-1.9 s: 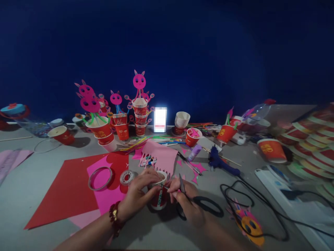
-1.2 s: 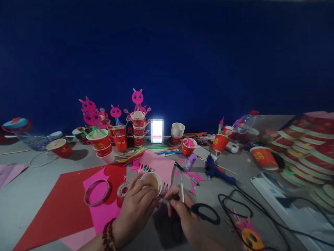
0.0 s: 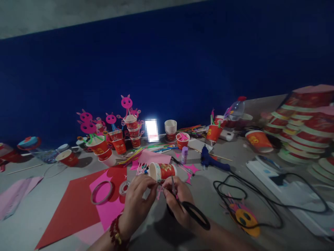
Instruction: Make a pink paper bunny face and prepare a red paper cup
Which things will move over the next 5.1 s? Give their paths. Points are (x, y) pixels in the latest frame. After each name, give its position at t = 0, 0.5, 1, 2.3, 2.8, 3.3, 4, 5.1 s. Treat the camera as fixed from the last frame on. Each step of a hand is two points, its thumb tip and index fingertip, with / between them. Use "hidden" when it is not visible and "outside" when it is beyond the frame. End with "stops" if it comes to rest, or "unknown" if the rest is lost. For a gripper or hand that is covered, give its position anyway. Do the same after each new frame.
red paper cup: (162, 172) (159, 172) (157, 169) (147, 179) (146, 181) (146, 189) (144, 194) (148, 194)
black-handled scissors: (179, 203) (177, 200) (175, 195) (175, 197) (178, 193) (179, 194) (176, 196) (179, 193)
left hand: (154, 184)/(157, 186) (154, 183)/(155, 187) (154, 185)/(155, 188) (152, 181)/(145, 172) (152, 190)/(150, 173) (131, 197)/(144, 178) (137, 202)/(155, 180) (145, 213)/(158, 182)
right hand: (166, 189)/(164, 189) (164, 189)/(163, 192) (166, 185)/(166, 191) (165, 190)/(165, 194) (168, 187)/(168, 190) (168, 186)/(168, 188) (165, 188)/(165, 191) (168, 184)/(170, 188)

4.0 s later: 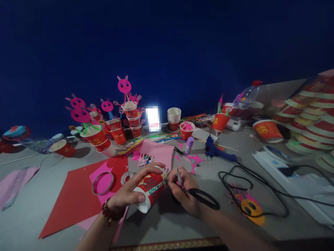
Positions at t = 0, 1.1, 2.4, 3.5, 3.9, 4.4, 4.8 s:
red paper cup: (149, 191) (154, 191) (154, 189) (148, 185) (148, 187) (147, 179) (149, 179)
black-handled scissors: (184, 190) (188, 188) (195, 184) (185, 180) (185, 180) (186, 183) (185, 186)
left hand: (143, 201)/(161, 174) (152, 213)/(164, 177) (140, 190)/(159, 169) (159, 196)/(152, 169) (159, 199)/(152, 170) (148, 187)/(154, 170) (149, 184)/(161, 171)
right hand: (171, 182)/(172, 186) (174, 178)/(177, 182) (181, 175)/(184, 178) (172, 177)/(174, 175) (172, 177)/(174, 175) (173, 180)/(173, 181) (173, 186)/(172, 189)

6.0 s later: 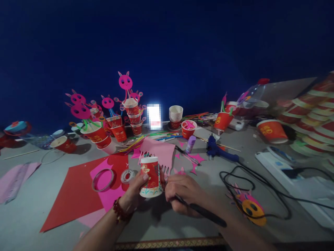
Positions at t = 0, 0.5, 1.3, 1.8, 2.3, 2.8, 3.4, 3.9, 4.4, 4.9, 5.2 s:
red paper cup: (151, 177) (150, 179) (149, 180) (155, 188) (158, 185) (159, 180) (159, 182) (158, 173) (154, 174) (155, 184) (155, 188)
black-handled scissors: (189, 204) (186, 199) (185, 184) (192, 191) (188, 188) (186, 181) (191, 188) (192, 185) (188, 182) (184, 183) (180, 182)
left hand: (148, 175)/(159, 170) (151, 179)/(161, 177) (153, 190)/(153, 172) (131, 174)/(159, 169) (165, 195)/(164, 165) (163, 186)/(167, 168) (161, 185)/(151, 154) (159, 181)/(153, 156) (163, 180)/(149, 159) (159, 185)/(147, 171) (158, 188)/(151, 176)
right hand: (169, 196)/(169, 205) (170, 197)/(170, 201) (173, 182)/(174, 182) (176, 183)/(176, 188) (174, 181)/(175, 186) (173, 175)/(176, 175) (174, 178)/(176, 183) (177, 176)/(178, 179) (175, 174)/(175, 175) (173, 174)/(173, 173) (171, 176)/(170, 177)

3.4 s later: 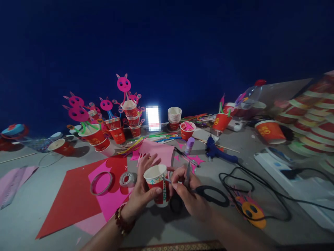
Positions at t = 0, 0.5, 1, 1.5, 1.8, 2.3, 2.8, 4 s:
red paper cup: (158, 185) (156, 176) (153, 177) (154, 187) (154, 192) (153, 191) (156, 195) (150, 195)
black-handled scissors: (190, 190) (191, 188) (187, 185) (183, 185) (179, 185) (181, 183) (182, 184) (183, 188)
left hand: (159, 188)/(150, 156) (158, 184)/(152, 158) (162, 182)/(148, 161) (158, 188)/(146, 174) (157, 191)/(150, 179) (156, 192)/(148, 178) (164, 203)/(153, 183) (157, 202)/(147, 184)
right hand: (173, 181)/(175, 186) (176, 178)/(177, 182) (174, 177)/(174, 177) (172, 176)/(172, 175) (170, 179)/(169, 180) (169, 178)/(169, 177) (168, 180)/(169, 178) (170, 182)/(171, 183)

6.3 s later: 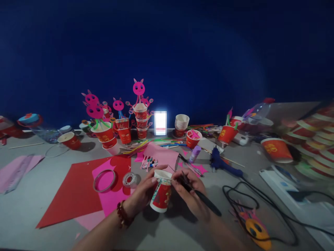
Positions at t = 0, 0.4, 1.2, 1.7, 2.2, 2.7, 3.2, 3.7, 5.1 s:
red paper cup: (162, 191) (155, 195) (163, 179) (161, 180) (160, 177) (159, 176) (160, 178) (161, 176) (155, 170)
black-handled scissors: (193, 191) (192, 193) (196, 191) (198, 197) (194, 204) (191, 210) (188, 206) (188, 203) (188, 200)
left hand: (158, 178)/(165, 164) (153, 174)/(164, 175) (159, 181)/(161, 165) (164, 184)/(160, 167) (163, 180)/(156, 162) (163, 180)/(155, 161) (160, 178)/(156, 165) (160, 177)/(160, 178) (158, 179)/(165, 178)
right hand: (174, 180)/(173, 179) (171, 186)/(172, 181) (176, 178)/(176, 173) (182, 178)/(179, 176) unknown

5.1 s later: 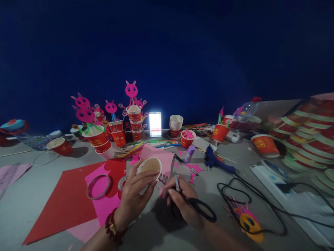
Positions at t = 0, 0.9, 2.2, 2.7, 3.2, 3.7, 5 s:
red paper cup: (150, 173) (152, 175) (162, 172) (160, 169) (158, 169) (150, 181) (146, 187)
black-handled scissors: (183, 201) (188, 199) (184, 204) (182, 205) (183, 202) (181, 209) (180, 200)
left hand: (153, 181)/(160, 180) (155, 183)/(162, 185) (159, 189)/(161, 193) (158, 187)/(157, 190) (161, 189)/(159, 189) (145, 185)/(144, 158) (150, 201)/(143, 174)
right hand: (169, 188)/(166, 192) (174, 187)/(172, 188) (169, 192)/(169, 194) (167, 192)/(168, 195) (170, 186)/(168, 184) (163, 202)/(159, 192) (165, 191)/(166, 191)

